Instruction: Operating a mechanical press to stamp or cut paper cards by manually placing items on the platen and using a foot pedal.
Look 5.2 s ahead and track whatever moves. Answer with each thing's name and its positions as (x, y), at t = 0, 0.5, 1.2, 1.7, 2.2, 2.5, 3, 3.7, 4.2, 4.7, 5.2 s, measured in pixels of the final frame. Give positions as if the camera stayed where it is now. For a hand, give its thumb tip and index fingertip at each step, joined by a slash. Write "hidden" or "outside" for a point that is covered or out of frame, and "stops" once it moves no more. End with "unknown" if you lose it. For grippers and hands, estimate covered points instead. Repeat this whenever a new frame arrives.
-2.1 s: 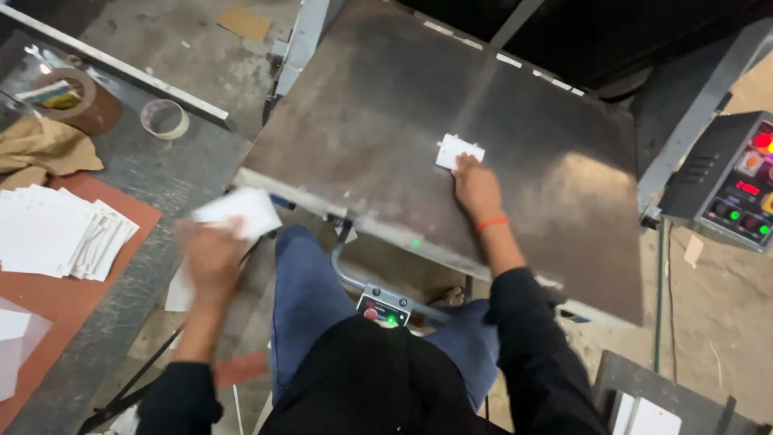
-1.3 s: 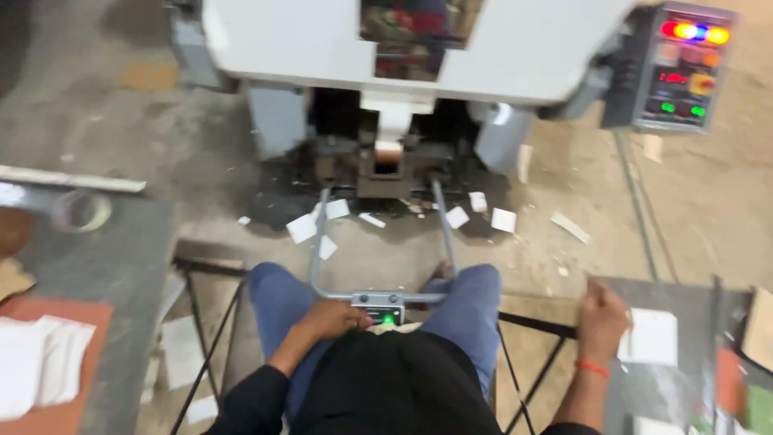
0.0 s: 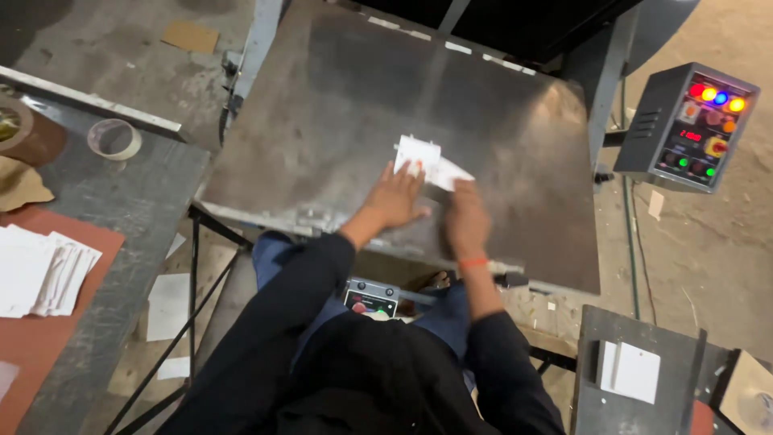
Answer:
white paper card: (417, 157) (96, 253) hidden hidden hidden hidden hidden hidden hidden hidden hidden
white paper card: (452, 175) (425, 121) hidden hidden hidden (424, 149) (158, 236) hidden hidden hidden hidden
white paper card: hidden hidden hidden (643, 390) (546, 263) (478, 173) (419, 139) hidden hidden hidden (395, 203)
white paper card: hidden hidden hidden hidden hidden hidden hidden hidden (636, 386) (679, 350) (415, 169)
left hand: (429, 210)/(427, 171) (124, 271)/(115, 259) (344, 291)/(346, 279) (350, 274)/(346, 275) (393, 237)/(398, 240) (436, 199)/(430, 173) (176, 262)/(174, 258) (296, 279)/(297, 266) (348, 273)/(349, 270) (376, 242)/(379, 240) (396, 265)/(400, 220)
right hand: (459, 205)/(458, 184) (423, 135)/(427, 130) (599, 326)/(599, 321) (621, 392)/(627, 397) unknown

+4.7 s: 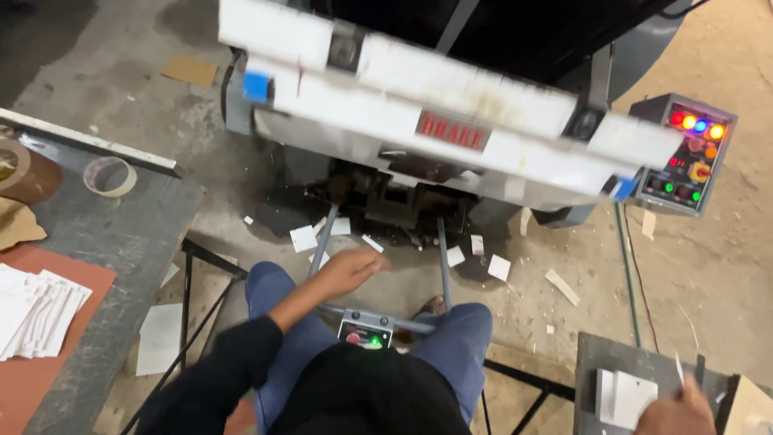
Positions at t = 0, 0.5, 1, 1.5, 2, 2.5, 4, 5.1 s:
white paper card: hidden (395, 230) (15, 305) hidden hidden hidden hidden hidden
white paper card: (680, 371) (414, 197) (416, 118) hidden hidden hidden hidden hidden
white paper card: hidden hidden hidden hidden (648, 405) (698, 392) hidden hidden
left hand: (378, 269)/(381, 266) (397, 291)/(401, 246) (52, 329)/(44, 316) (257, 285)/(256, 277) (358, 302)/(355, 298) (384, 305)/(391, 302) (243, 290)/(241, 272) (382, 280)/(387, 274)
right hand: (650, 395)/(650, 387) (418, 217)/(412, 201) (412, 129)/(423, 117) (577, 323)/(579, 311) (630, 407)/(637, 413) (677, 374)/(673, 363) (464, 276)/(469, 274) (657, 394)/(656, 391)

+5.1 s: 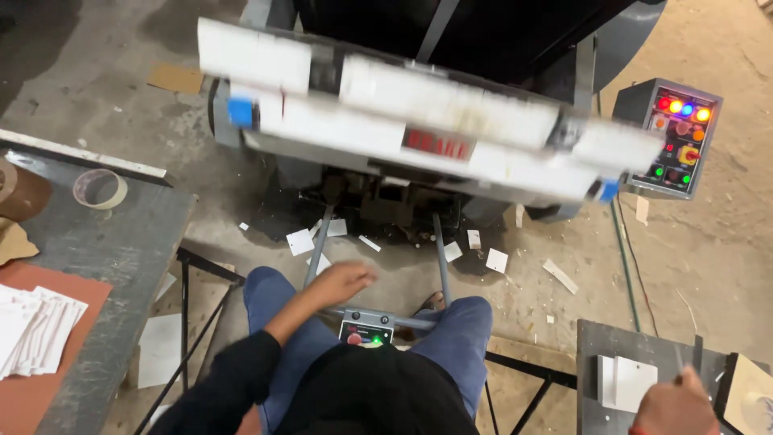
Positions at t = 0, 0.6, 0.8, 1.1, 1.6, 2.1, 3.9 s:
white paper card: hidden (360, 256) (180, 266) (18, 318) hidden hidden hidden
white paper card: (679, 362) (398, 185) (406, 159) (419, 79) hidden hidden hidden
left hand: (371, 279)/(376, 272) (356, 291)/(364, 262) (188, 293)/(184, 284) (36, 347)/(24, 333) (352, 331)/(357, 329) (356, 288)/(357, 286) unknown
right hand: (650, 368)/(648, 366) (406, 207)/(396, 190) (406, 178)/(405, 166) (418, 87)/(424, 72) (602, 322)/(614, 327) (632, 383)/(637, 391) (450, 244)/(447, 230)

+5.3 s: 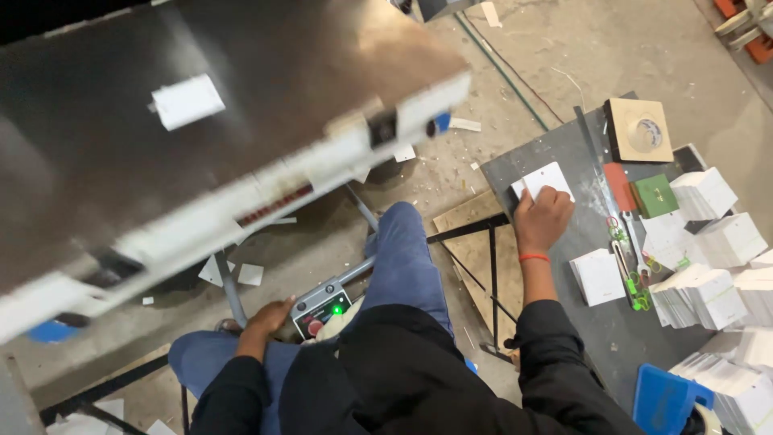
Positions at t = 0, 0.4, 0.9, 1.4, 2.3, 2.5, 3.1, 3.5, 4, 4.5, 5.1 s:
white paper card: (188, 101) (188, 101) (245, 178) (231, 202) (221, 202) stops
left hand: (296, 296)/(288, 312) (305, 313)/(296, 300) (268, 227)/(258, 201) (242, 222)/(238, 219) (234, 224)/(235, 222) (235, 224)/(238, 222) (230, 227)/(235, 221) stops
right hand: (523, 195)/(539, 195) (528, 198)/(543, 188) (386, 228)/(395, 198) (347, 257)/(347, 215) stops

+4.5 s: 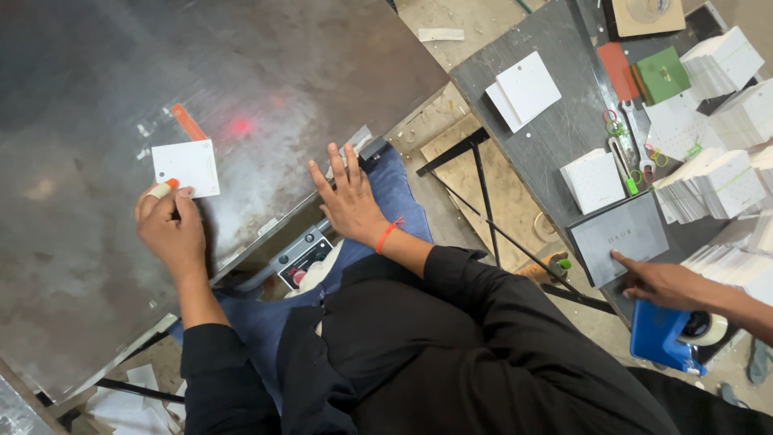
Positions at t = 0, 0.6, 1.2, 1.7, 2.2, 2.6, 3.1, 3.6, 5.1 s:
left hand: (184, 196)/(186, 190) (184, 194)/(185, 189) (188, 191)/(188, 188) (198, 189)/(197, 192) stops

